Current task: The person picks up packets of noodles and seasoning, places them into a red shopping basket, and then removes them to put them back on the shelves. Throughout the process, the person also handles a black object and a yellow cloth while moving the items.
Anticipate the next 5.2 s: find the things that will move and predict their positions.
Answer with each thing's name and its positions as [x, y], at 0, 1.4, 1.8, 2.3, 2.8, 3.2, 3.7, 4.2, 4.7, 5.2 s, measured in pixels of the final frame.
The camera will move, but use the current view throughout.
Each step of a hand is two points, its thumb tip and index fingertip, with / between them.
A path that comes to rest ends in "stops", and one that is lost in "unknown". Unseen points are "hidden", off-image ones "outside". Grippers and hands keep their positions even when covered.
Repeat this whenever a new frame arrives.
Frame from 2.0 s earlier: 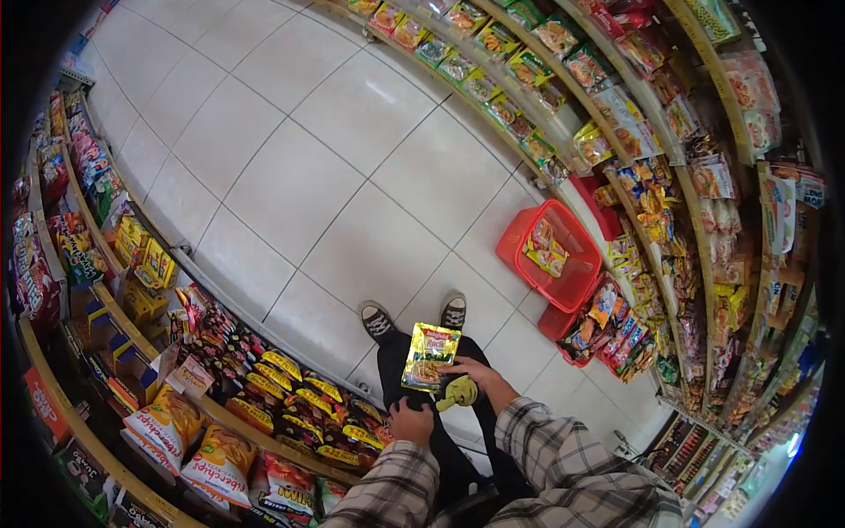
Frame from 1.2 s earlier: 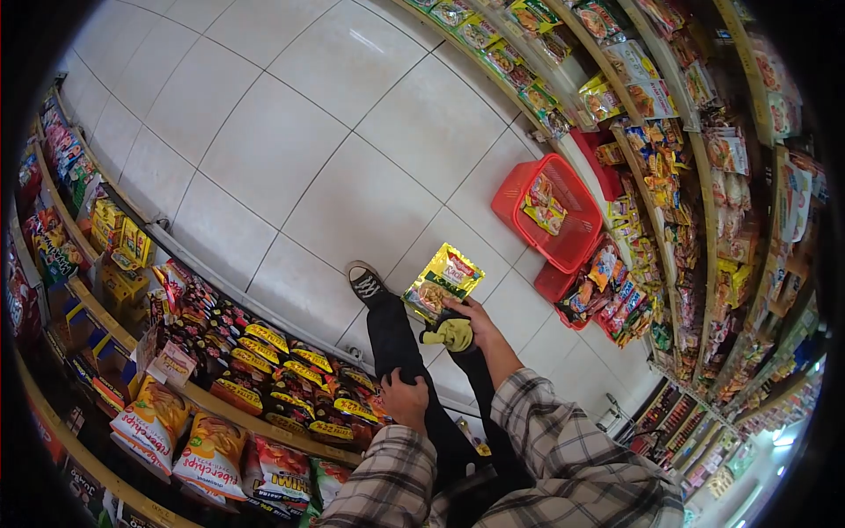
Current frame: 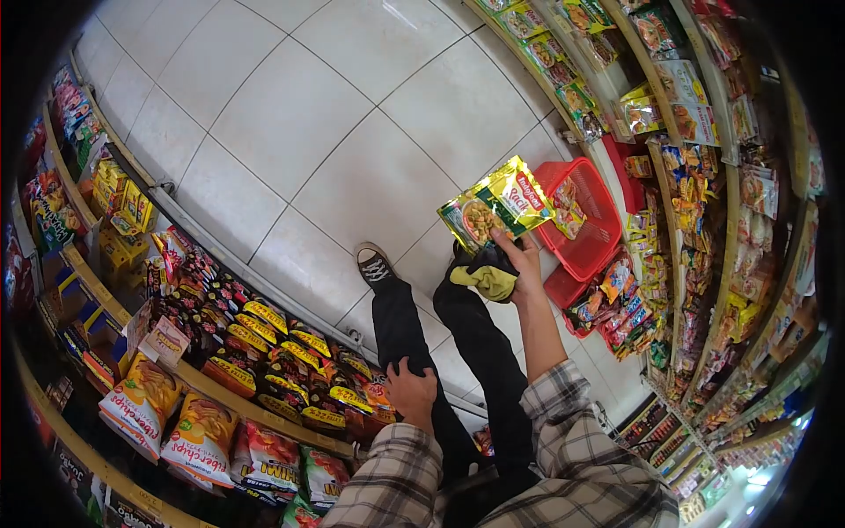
yellow-green Racik seasoning packets: [495, 206] [428, 175] [440, 180] [491, 199] [540, 177] [507, 187] [520, 192] [524, 198] [486, 214] [471, 210]
yellow cloth with black object: [487, 277] [425, 250] [439, 251] [486, 263] [522, 232] [494, 248] [503, 249] [506, 255] [471, 270] [460, 268]
left hand: [425, 371]/[404, 359] [420, 361]/[398, 349] [419, 359]/[398, 349] [417, 359]/[397, 350] [416, 367]/[396, 360] [409, 375]/[390, 369] [410, 376]/[391, 368] [414, 373]/[394, 367] stops
right hand: [497, 230]/[496, 223] [429, 202]/[431, 196] [442, 204]/[445, 197] [492, 221]/[496, 213] [539, 196]/[541, 191] [506, 208]/[509, 202] [518, 212]/[522, 207] [522, 217]/[524, 212] [485, 234]/[487, 227] [470, 231]/[473, 224]

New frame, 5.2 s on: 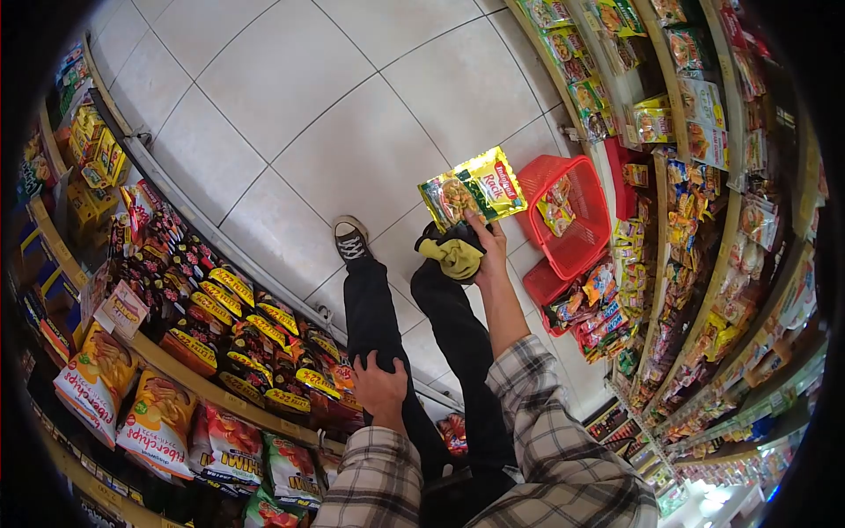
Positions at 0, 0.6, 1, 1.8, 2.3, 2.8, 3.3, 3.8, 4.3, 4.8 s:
yellow-green Racik seasoning packets: [473, 190] [468, 189] [464, 189] [453, 188] [440, 179] [426, 144] [453, 170] [539, 214] [591, 266] [583, 296]
yellow cloth with black object: [453, 252] [452, 254] [451, 256] [445, 256] [436, 249] [420, 229] [446, 250] [516, 279] [564, 307] [560, 327]
left hand: [395, 362]/[372, 352] [396, 360]/[373, 352] [396, 359]/[372, 351] [395, 360]/[372, 352] [395, 359]/[373, 350] [398, 360]/[374, 351] [403, 362]/[376, 355] [423, 360]/[397, 350] [430, 358]/[410, 348] [445, 355]/[429, 342]
right hand: [470, 213]/[472, 206] [468, 211]/[468, 203] [462, 214]/[464, 206] [452, 212]/[454, 202] [439, 205]/[442, 196] [425, 177]/[427, 167] [451, 207]/[454, 189] [532, 242]/[529, 228] [584, 284]/[582, 275] [577, 310]/[574, 302]

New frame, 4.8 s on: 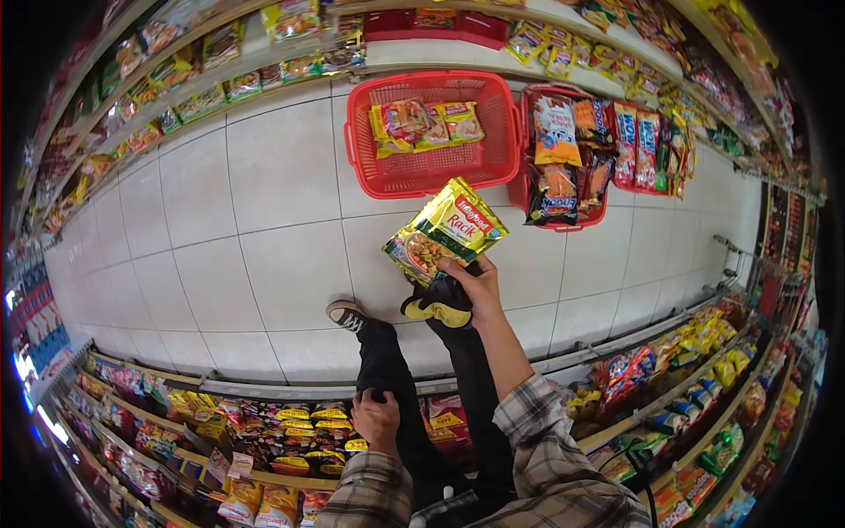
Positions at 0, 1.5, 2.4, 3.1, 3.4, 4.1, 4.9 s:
yellow-green Racik seasoning packets: [445, 232] [513, 220] [517, 120] [500, 17] [497, 21] [491, 22] [491, 22]
yellow cloth with black object: [440, 302] [514, 270] [516, 174] [490, 166] [490, 171] [485, 179] [458, 234]
left hand: [387, 394]/[371, 390] [526, 227]/[519, 207] [512, 137]/[519, 121] [496, 28]/[489, 13] [490, 22]/[479, 16] [473, 11]/outside [415, 135]/[411, 99]
right hand: [443, 263]/[448, 249] [516, 238]/[511, 222] [520, 136]/[521, 133] [472, 129]/[479, 123] [468, 135]/[472, 129] [462, 142]/[465, 137] [426, 209]/[433, 200]

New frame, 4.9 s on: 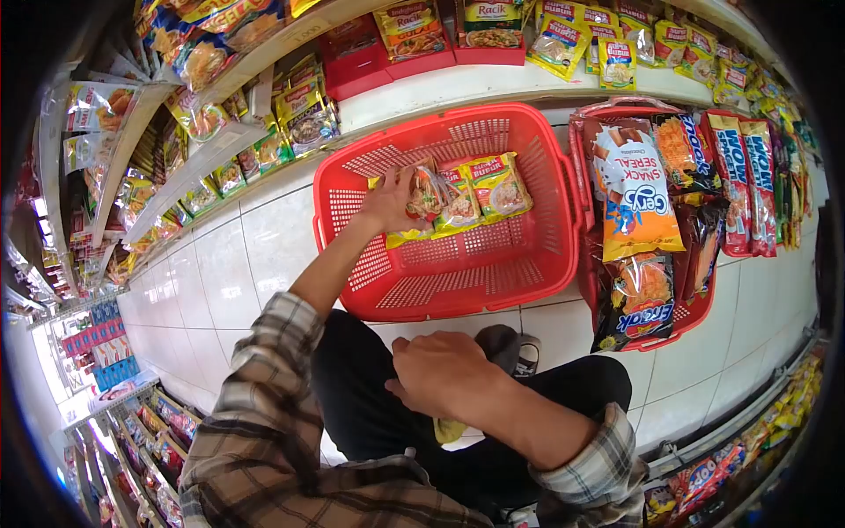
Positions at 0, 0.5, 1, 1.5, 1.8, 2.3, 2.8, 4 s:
yellow cloth with black object: [450, 424] [450, 397] [447, 394] [459, 388] [506, 289] [446, 312] hidden hidden
red-yellow Sedaap seasoning packets: [417, 193] [412, 199] [412, 196] [417, 186] [411, 186] [364, 256] hidden hidden
left hand: [425, 224]/[412, 169] [388, 210]/[366, 203] [385, 202]/[392, 207] [399, 188]/[383, 202] [395, 192]/[386, 199] [342, 281]/[327, 239] unknown
right hand: [394, 388]/[416, 363] [402, 360]/[416, 342] [404, 359]/[411, 340] [419, 355]/[430, 345] [461, 227]/[492, 226] [393, 275]/[417, 208] unknown

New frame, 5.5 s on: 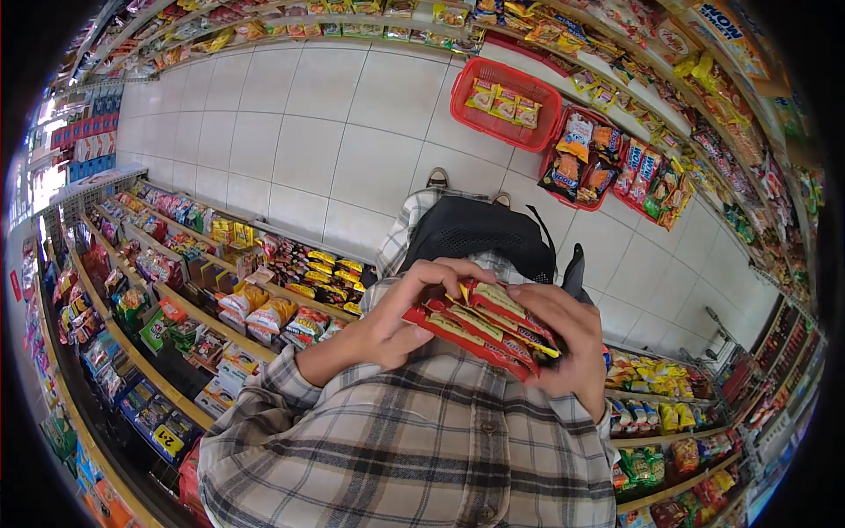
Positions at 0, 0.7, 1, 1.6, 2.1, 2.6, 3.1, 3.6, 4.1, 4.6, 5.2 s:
yellow cloth with black object: hidden [519, 352] [534, 357] [523, 350] [522, 353] [519, 357] [522, 354] [534, 356] [526, 352] [519, 357] [535, 289]
red-yellow Sedaap seasoning packets: [482, 329] [478, 315] [489, 313] [495, 293] [490, 297] [488, 306] [483, 309] [480, 315] [474, 310] [471, 318] [460, 243]
left hand: [436, 327]/[457, 289] [410, 303]/[412, 294] [422, 311]/[429, 296] [429, 284]/[427, 265] [442, 278]/[442, 251] [444, 298]/[431, 289] [434, 297]/[440, 272] [430, 306]/[435, 275] [425, 295]/[418, 268] [428, 312]/[418, 279] [418, 195]/[418, 208]
right hand: [506, 369]/[519, 294] [523, 328]/[514, 291] [530, 322]/[521, 294] [540, 293]/[531, 273] [533, 296]/[527, 275] [524, 309]/[514, 288] [517, 310]/[511, 286] [511, 318]/[505, 295] [505, 308]/[496, 284] [497, 305]/[484, 289] [570, 240]/[534, 222]

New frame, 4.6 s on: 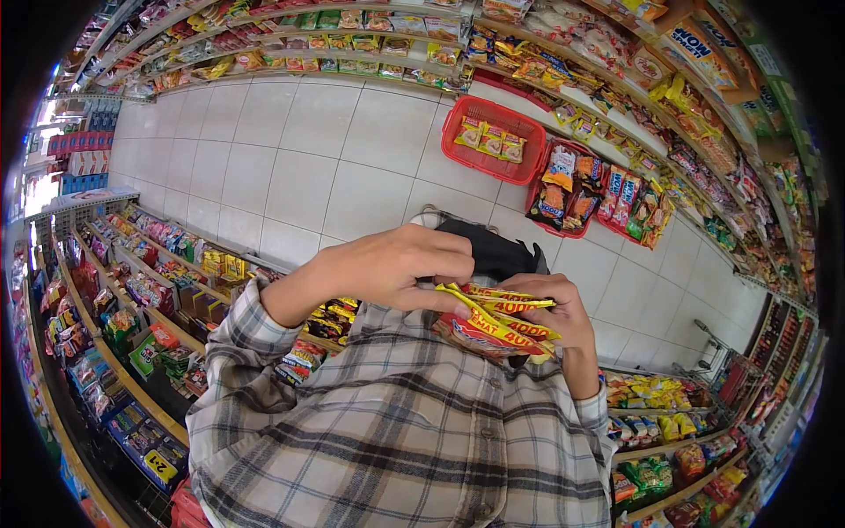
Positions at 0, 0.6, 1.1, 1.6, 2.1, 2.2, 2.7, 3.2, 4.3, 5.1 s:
yellow cloth with black object: [537, 355] [544, 296] [624, 251] [532, 141] [507, 114] [540, 128] [598, 174] [455, 88] [557, 166] [603, 167]
red-yellow Sedaap seasoning packets: [494, 321] [477, 256] [481, 139] [482, 105] [479, 94] [481, 106] [520, 111] [544, 120] [450, 119] [435, 117]
left hand: [457, 314]/[447, 285] [439, 213]/[437, 226] [424, 132]/[430, 146] [443, 109]/[456, 131] [455, 109]/[457, 134] [430, 97]/[434, 123] [450, 88]/[453, 110] [453, 122]/[461, 102] [441, 128]/[434, 101] [441, 125]/[445, 102]
right hand: [513, 310]/[501, 296] [572, 248]/[537, 238] [669, 248]/[653, 236] [527, 162]/[544, 121] [499, 130]/[517, 84] [544, 127]/[553, 115] [622, 165]/[608, 141] [424, 105]/[457, 47] [591, 157]/[581, 140] [669, 178]/[656, 138]

